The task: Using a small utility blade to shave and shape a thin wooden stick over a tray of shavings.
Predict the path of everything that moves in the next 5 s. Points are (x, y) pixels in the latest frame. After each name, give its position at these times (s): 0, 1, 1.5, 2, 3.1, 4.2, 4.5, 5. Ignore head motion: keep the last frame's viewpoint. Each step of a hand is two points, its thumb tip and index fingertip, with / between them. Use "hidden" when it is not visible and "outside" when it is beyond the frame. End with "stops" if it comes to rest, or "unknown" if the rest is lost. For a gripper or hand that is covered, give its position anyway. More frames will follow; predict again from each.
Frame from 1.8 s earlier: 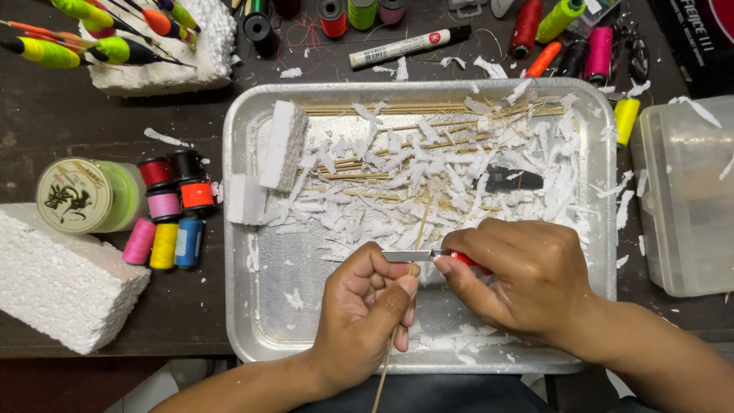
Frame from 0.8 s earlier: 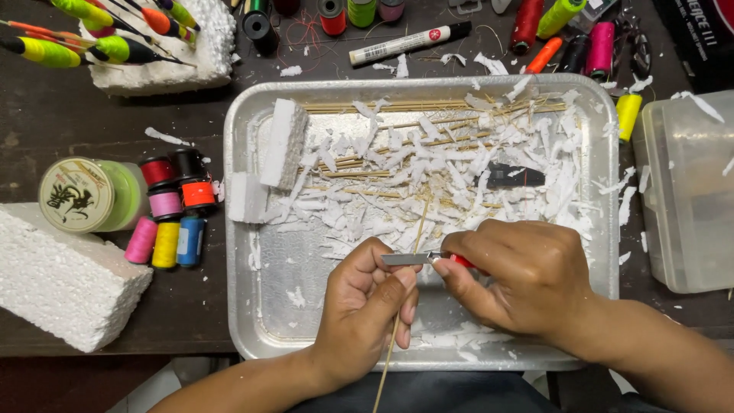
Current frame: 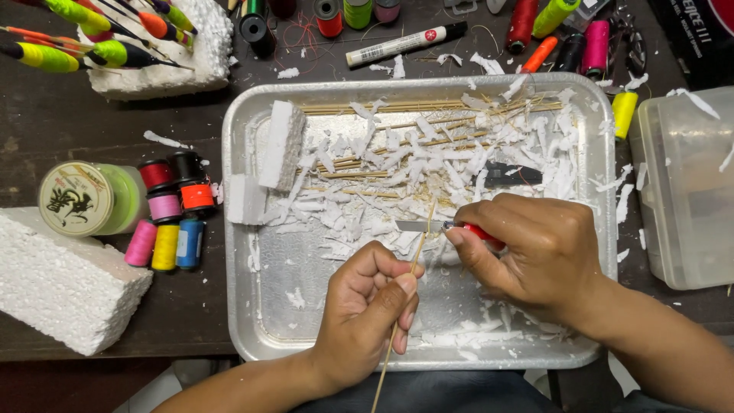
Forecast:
red-handled utility knife: (452, 228) (437, 257) (454, 222) (450, 234) (451, 239) (479, 204) (462, 228) (441, 252)
left hand: (410, 280)/(410, 282) (412, 276)/(392, 284) (416, 282)/(407, 284) (416, 283)/(407, 286) (412, 287)/(410, 286) (408, 282)/(412, 286) (406, 281)/(412, 284) (403, 276)/(391, 287)
right hand: (457, 230)/(462, 233) (440, 263)/(453, 262) (455, 224)/(462, 227) (455, 236)/(458, 242) (454, 244)/(461, 245) (481, 209)/(482, 209) (464, 235)/(465, 238) (443, 254)/(456, 249)

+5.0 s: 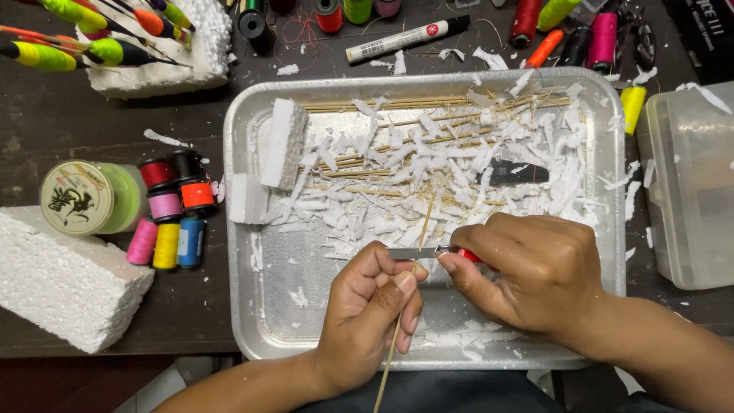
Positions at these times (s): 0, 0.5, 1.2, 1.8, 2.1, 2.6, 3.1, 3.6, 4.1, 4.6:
red-handled utility knife: (446, 252) (489, 194) (450, 245) (489, 200) (456, 238) (444, 250) (483, 195) (483, 196) (444, 242) (447, 230)
left hand: (408, 277)/(395, 287) (409, 279)/(418, 285) (409, 275)/(417, 282) (409, 277)/(421, 282) (413, 273)/(426, 282) (408, 269)/(420, 281) (414, 270)/(426, 282) (424, 277)/(437, 288) (402, 269)/(414, 283) (403, 272)/(416, 287)
right hand: (449, 255)/(462, 249) (492, 201)/(494, 198) (452, 246)/(465, 243) (494, 205)/(493, 209) (457, 244)/(464, 242) (447, 253)/(461, 247) (474, 213)/(459, 196) (468, 211)/(449, 199) (447, 251)/(447, 242) (446, 236)/(453, 232)

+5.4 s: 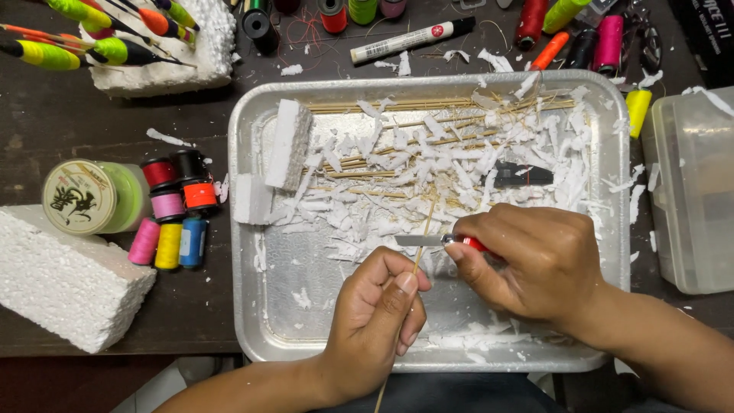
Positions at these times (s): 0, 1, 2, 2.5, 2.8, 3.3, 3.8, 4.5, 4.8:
thin wooden stick: (405, 305) (396, 264) (423, 265) (425, 267) (428, 274) (429, 271) (430, 279) stops
red-handled utility knife: (453, 240) (508, 145) (459, 209) (462, 209) (483, 187) (471, 211) (494, 181) (482, 195) (479, 208)
left hand: (410, 276)/(420, 292) (424, 201)/(429, 218) (429, 231)/(435, 246) (432, 240)/(439, 257) (437, 252)/(441, 267) (436, 252)/(440, 269) (439, 256)/(443, 273) (442, 262)/(439, 273) (443, 264)/(442, 273)
right hand: (456, 245)/(462, 240) (513, 149)/(487, 168) (464, 212)/(465, 205) (465, 212)/(471, 206) (486, 188)/(487, 193) (477, 214)/(477, 212) (500, 185)/(499, 190) (484, 199)/(489, 198) (483, 211)/(485, 210)

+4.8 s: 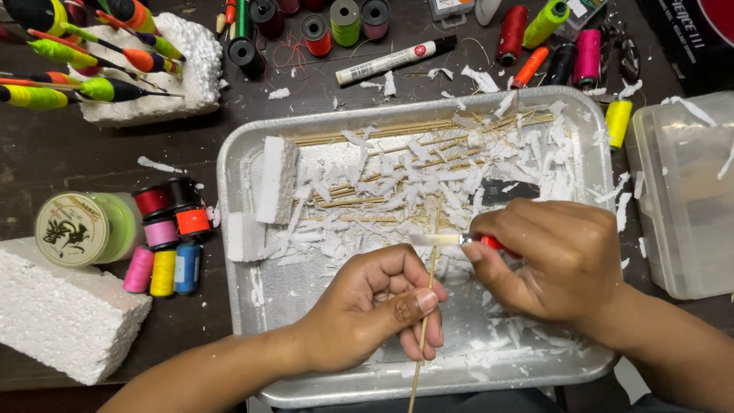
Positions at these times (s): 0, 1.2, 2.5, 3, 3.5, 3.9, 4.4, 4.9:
red-handled utility knife: (469, 240) (454, 273) (486, 220) (494, 221) (472, 239) (471, 241) (460, 255) (457, 261)
left hand: (437, 298)/(436, 305) (432, 293)/(438, 303) (439, 301)/(446, 313) (433, 287)/(445, 304) (438, 293)/(446, 309) (436, 293)/(444, 307) (432, 287)/(439, 299) (429, 283)/(431, 297)
right hand: (472, 246)/(475, 240) (457, 279)/(465, 268) (493, 231)/(483, 225) (508, 224)/(490, 223) (474, 237)/(470, 239) (473, 238)/(471, 244) (461, 253)/(460, 257) (458, 259)/(458, 263)

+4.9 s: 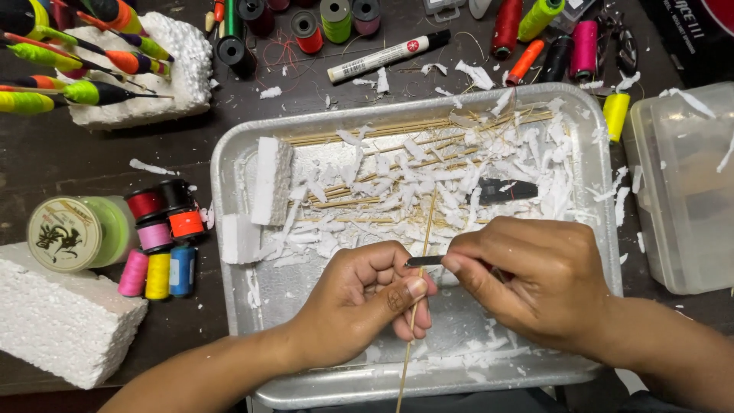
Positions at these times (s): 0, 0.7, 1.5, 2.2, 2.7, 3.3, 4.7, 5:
red-handled utility knife: (452, 260) (458, 250) (462, 240) (452, 260) (468, 228) (450, 256) stops
left hand: (423, 284)/(427, 298) (426, 287)/(432, 296) (424, 285)/(424, 293) (422, 279)/(408, 290) (424, 286)/(414, 292) (420, 279)/(403, 287) (423, 280)/(403, 286) (421, 279)/(409, 284)
right hand: (452, 259)/(453, 263) (461, 248)/(462, 255) (466, 238)/(465, 245) (449, 261)/(452, 264) (463, 235)/(461, 238) (448, 255)/(451, 260) stops

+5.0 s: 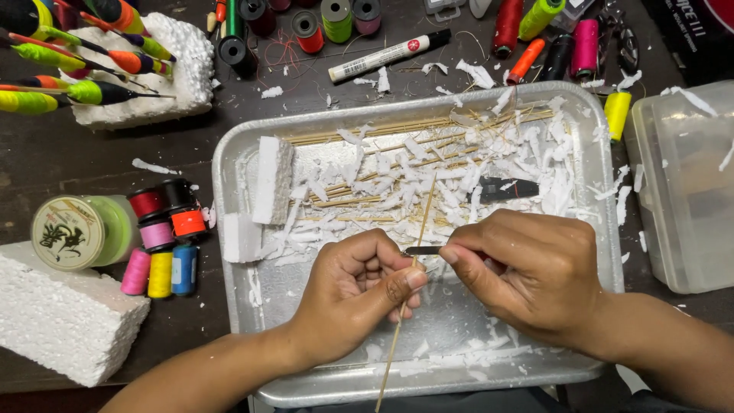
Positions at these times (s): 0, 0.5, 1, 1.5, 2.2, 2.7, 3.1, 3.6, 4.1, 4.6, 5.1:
red-handled utility knife: (451, 251) (453, 254) (457, 245) (452, 253) (461, 228) (482, 234) (444, 254) stops
left hand: (422, 278)/(410, 283) (422, 278)/(411, 285) (420, 277)/(420, 283) (419, 274)/(414, 282) (420, 269)/(413, 272) (415, 265)/(405, 266) (421, 272)/(413, 271) (419, 268)/(408, 276) (420, 276)/(402, 281) (420, 276)/(399, 286) (420, 276)/(393, 286)
right hand: (450, 250)/(453, 254) (450, 254)/(452, 257) (457, 242)/(459, 251) (452, 253)/(454, 256) (459, 237)/(451, 221) (476, 246)/(467, 227) (437, 267)/(442, 240) (433, 265)/(445, 245) (432, 270)/(442, 248) (434, 269)/(445, 249) (435, 264)/(447, 246)

